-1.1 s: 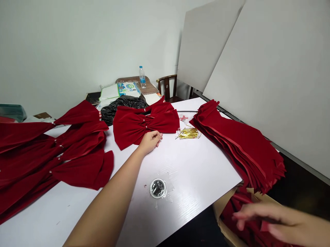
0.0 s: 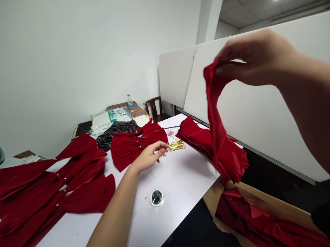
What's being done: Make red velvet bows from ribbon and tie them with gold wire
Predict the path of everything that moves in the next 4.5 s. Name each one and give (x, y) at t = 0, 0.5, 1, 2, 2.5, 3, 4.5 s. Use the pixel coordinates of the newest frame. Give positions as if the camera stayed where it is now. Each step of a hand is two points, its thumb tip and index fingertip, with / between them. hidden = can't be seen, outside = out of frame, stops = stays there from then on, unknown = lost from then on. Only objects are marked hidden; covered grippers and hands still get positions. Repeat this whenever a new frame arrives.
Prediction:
red velvet ribbon strip with notched ends: (214, 110) (175, 174) (133, 140) (138, 190) (133, 186) stops
left hand: (167, 150)/(167, 150) (154, 128)/(147, 132) (89, 112)/(83, 109) (94, 194)/(80, 203) (74, 203)/(64, 207) (74, 207)/(60, 213) (73, 211)/(60, 218)
right hand: (214, 71)/(212, 69) (166, 150)/(151, 112) (162, 190)/(158, 184) (172, 172)/(169, 167) (172, 165)/(174, 164) (172, 161)/(174, 163) (172, 159)/(173, 162)

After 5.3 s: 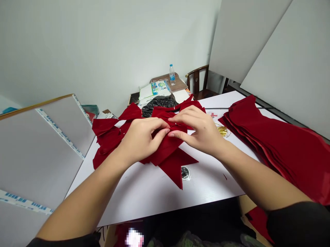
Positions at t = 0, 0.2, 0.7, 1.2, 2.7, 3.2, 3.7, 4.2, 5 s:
red velvet ribbon strip with notched ends: (169, 148) (171, 149) (175, 150) (173, 155) (182, 160) (181, 162) (183, 177) (221, 161) (195, 159)
left hand: (166, 129)/(169, 133) (170, 129)/(172, 132) (158, 135)/(146, 144) (165, 159)/(135, 166) (196, 142)/(188, 138) (193, 142)/(187, 144) (171, 137)/(161, 139) (128, 157)/(134, 151) (157, 184)/(156, 185)
right hand: (168, 134)/(169, 123) (174, 127)/(175, 128) (190, 125)/(190, 129) (200, 136)/(190, 140) (194, 143)/(192, 134) (196, 153)/(198, 149) (212, 179)/(212, 166) (241, 136)/(256, 143) (217, 139)/(225, 141)

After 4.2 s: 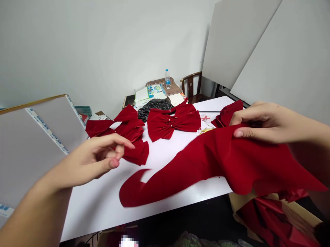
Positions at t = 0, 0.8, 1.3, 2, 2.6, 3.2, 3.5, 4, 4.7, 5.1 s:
red velvet ribbon strip with notched ends: (214, 156) (191, 159) (168, 165) (173, 161) (174, 157) (174, 156) (174, 154) stops
left hand: (127, 155)/(133, 150) (154, 184)/(152, 186) (128, 165)/(125, 163) (156, 177)/(155, 173) (161, 175)/(161, 170) (157, 170)/(158, 167) (155, 168)/(156, 170) stops
right hand: (231, 133)/(243, 139) (210, 139)/(218, 141) (194, 142)/(192, 138) (195, 170)/(194, 162) (193, 161)/(191, 157) (192, 161)/(192, 159) (192, 157)/(194, 158) (193, 157)/(195, 158) (192, 157)/(194, 160) (193, 157)/(196, 161)

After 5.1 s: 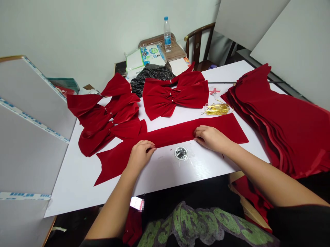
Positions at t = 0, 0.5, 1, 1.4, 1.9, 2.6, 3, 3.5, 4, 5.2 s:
red velvet ribbon strip with notched ends: (174, 134) (175, 136) (175, 136) (174, 135) (174, 135) (175, 137) (175, 138) (174, 139) stops

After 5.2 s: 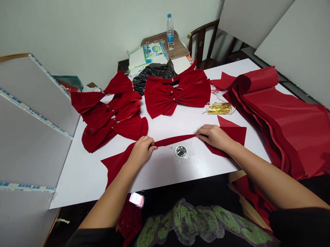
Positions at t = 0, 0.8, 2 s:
red velvet ribbon strip with notched ends: (175, 139) (184, 138) (179, 138)
left hand: (156, 146)/(153, 148) (178, 140)/(178, 140) (177, 139)/(177, 141)
right hand: (197, 136)/(195, 137) (196, 136)/(195, 136) (181, 138)/(181, 138)

